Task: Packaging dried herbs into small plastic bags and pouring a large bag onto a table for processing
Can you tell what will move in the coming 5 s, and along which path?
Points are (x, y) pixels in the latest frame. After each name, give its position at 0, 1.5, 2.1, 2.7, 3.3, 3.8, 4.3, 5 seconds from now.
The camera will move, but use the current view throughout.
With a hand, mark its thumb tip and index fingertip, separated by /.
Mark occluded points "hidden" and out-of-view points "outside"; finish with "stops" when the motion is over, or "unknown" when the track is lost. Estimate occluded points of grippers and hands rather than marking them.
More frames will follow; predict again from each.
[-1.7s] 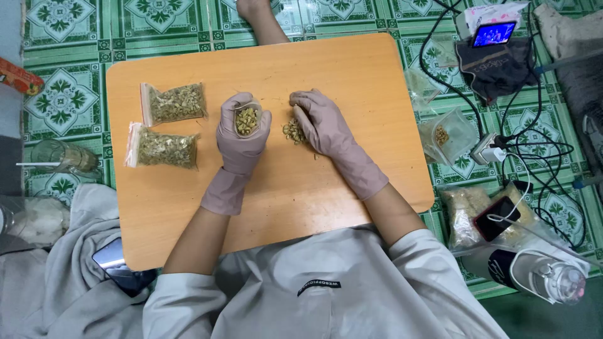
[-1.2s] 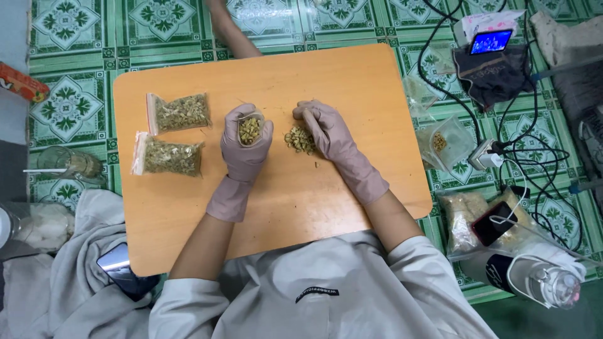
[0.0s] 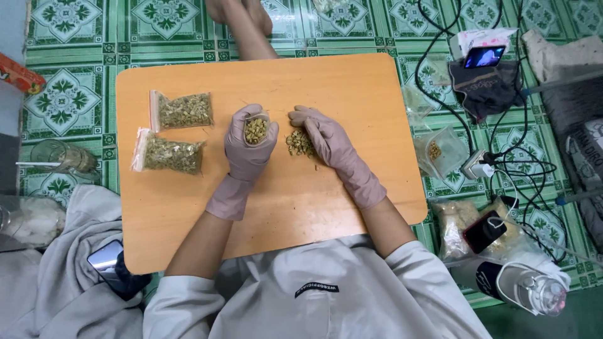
small open plastic bag of herbs: (255, 130) (255, 127) (266, 127) (284, 131) (307, 141) stops
handful of loose dried herbs: (301, 142) (300, 141) (297, 138) (325, 117) (335, 119) (339, 124) (329, 130) (324, 130)
left hand: (277, 122)/(258, 106) (277, 119)/(258, 104) (286, 131)/(268, 105) (306, 147)/(284, 112) (322, 160)/(308, 122) (322, 158)/(312, 122) (324, 155)/(312, 122) (323, 153)/(309, 122)
right hand: (307, 123)/(292, 124) (293, 146)/(286, 114) (285, 152)/(292, 148) (309, 105)/(311, 120) (353, 88)/(343, 108) (358, 96)/(347, 116) (354, 98)/(339, 119) (362, 104)/(324, 122)

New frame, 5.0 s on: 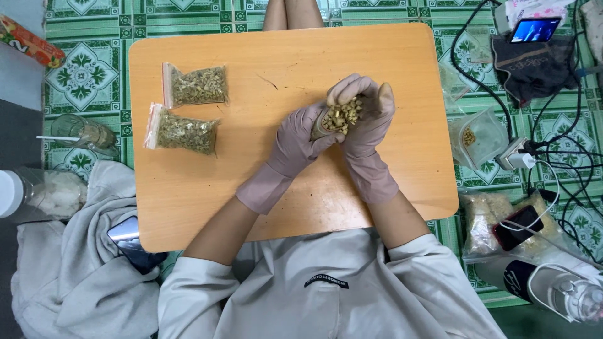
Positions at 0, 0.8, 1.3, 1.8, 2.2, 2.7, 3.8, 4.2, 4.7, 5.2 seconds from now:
small open plastic bag of herbs: (330, 122) (325, 122) (307, 120) (301, 118) (300, 113) (297, 112) (300, 102) (295, 103) (285, 110) (289, 108)
handful of loose dried herbs: (346, 113) (339, 124) (334, 132) (334, 132) (334, 132) (334, 132) (334, 132) (334, 132) hidden hidden
left hand: (343, 138)/(330, 105) (334, 135)/(324, 110) (330, 125)/(307, 102) (325, 129)/(309, 102) (324, 131)/(300, 97) (317, 130)/(294, 88) (312, 138)/(306, 119) (306, 137)/(303, 120) (305, 134)/(287, 78) (303, 132)/(283, 73)
right hand: (390, 84)/(346, 104) (346, 115)/(294, 91) (353, 76)/(338, 75) (314, 146)/(300, 128) (315, 127)/(307, 124) (312, 122)/(315, 130) (330, 110)/(307, 100) (319, 110)/(306, 104) (313, 127)/(304, 119) (308, 122)/(329, 111)

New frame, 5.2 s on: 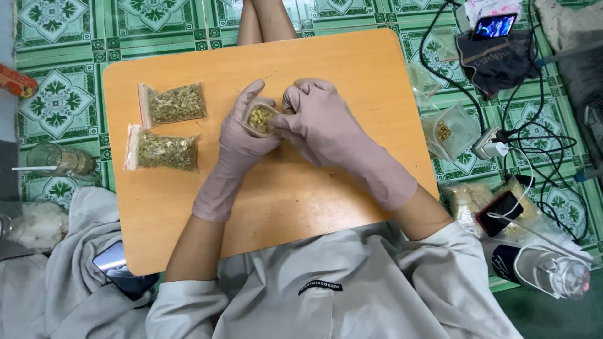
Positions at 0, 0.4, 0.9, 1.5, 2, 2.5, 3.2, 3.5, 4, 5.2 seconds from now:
small open plastic bag of herbs: (260, 119) (260, 113) (207, 104) (209, 105) (247, 114) (255, 117) (277, 130) (282, 132) (304, 141) (306, 143)
handful of loose dried herbs: hidden hidden (307, 132) (295, 128) (302, 138) (310, 149) (318, 134) (322, 125) (329, 110) (308, 142)
left hand: (276, 141)/(251, 85) (283, 130)/(246, 84) (235, 97)/(202, 79) (231, 94)/(201, 79) (268, 114)/(247, 92) (283, 117)/(258, 96) (304, 145)/(291, 118) (306, 145)/(293, 124) (328, 171)/(308, 123) (328, 176)/(308, 126)
right hand: (279, 131)/(297, 119) (275, 134)/(285, 117) (289, 86)/(279, 77) (300, 121)/(292, 116) (291, 145)/(279, 142) (321, 181)/(324, 132) (305, 163)/(315, 156) (326, 162)/(322, 148) (346, 71)/(341, 96) (347, 105)/(330, 124)

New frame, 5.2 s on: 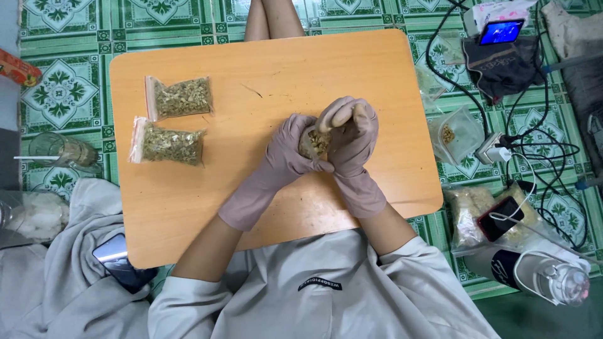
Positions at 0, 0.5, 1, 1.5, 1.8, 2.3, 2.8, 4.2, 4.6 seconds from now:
small open plastic bag of herbs: (315, 143) (318, 143) (316, 141) (314, 138) (311, 137) (311, 138) (309, 136) (303, 136) (292, 131)
left hand: (336, 177)/(317, 126) (336, 173)/(323, 127) (333, 170)/(321, 125) (333, 166)/(318, 121) (333, 163)/(317, 121) (331, 161)/(315, 122) (327, 160)/(315, 122) (322, 152)/(307, 124) (312, 137)/(296, 124)
right hand: (360, 107)/(342, 125) (370, 117)/(319, 120) (346, 103)/(306, 105) (379, 117)/(330, 95) (392, 124)/(336, 105) (385, 136)/(337, 111) (322, 160)/(315, 101) (299, 168)/(308, 109) (349, 153)/(359, 117)

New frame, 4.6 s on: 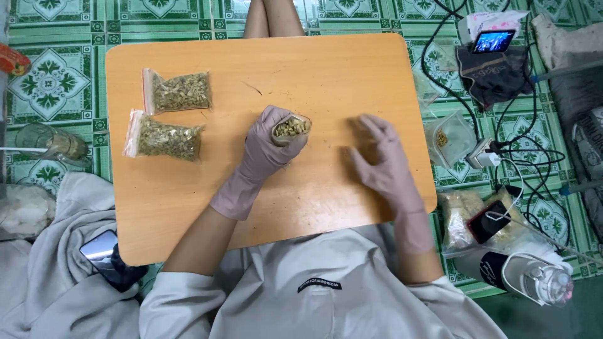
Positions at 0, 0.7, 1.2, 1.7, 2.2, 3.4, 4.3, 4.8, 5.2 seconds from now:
right hand: (347, 151)/(358, 116) (334, 157)/(336, 132) (293, 145)/(298, 141) (334, 128)/(330, 121) (309, 135)/(303, 135) (385, 93)/(365, 50) (311, 110)/(316, 81) (315, 126)/(293, 116) (323, 117)/(311, 96)

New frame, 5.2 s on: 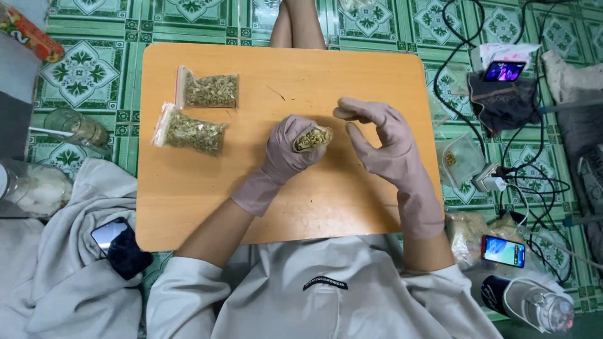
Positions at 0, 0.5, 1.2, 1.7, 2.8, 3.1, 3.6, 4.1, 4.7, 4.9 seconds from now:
small open plastic bag of herbs: (312, 139) (307, 132) (301, 136) (300, 138) (300, 132) (301, 130) (298, 131) (299, 130) (317, 149) (314, 141)
left hand: (328, 145)/(316, 131) (330, 143)/(310, 119) (326, 146)/(308, 120) (326, 149)/(307, 118) (321, 132)/(307, 119) (320, 128)/(307, 115) (319, 129)/(306, 115) (319, 128)/(307, 115) (337, 151)/(324, 128) (337, 145)/(320, 119)
right hand: (347, 125)/(339, 104) (321, 159)/(334, 112) (322, 160)/(338, 113) (322, 162)/(314, 123) (320, 142)/(312, 112) (365, 149)/(348, 132) (350, 146)/(340, 135) (341, 160)/(341, 159) (331, 148)/(324, 145) (319, 158)/(323, 147)

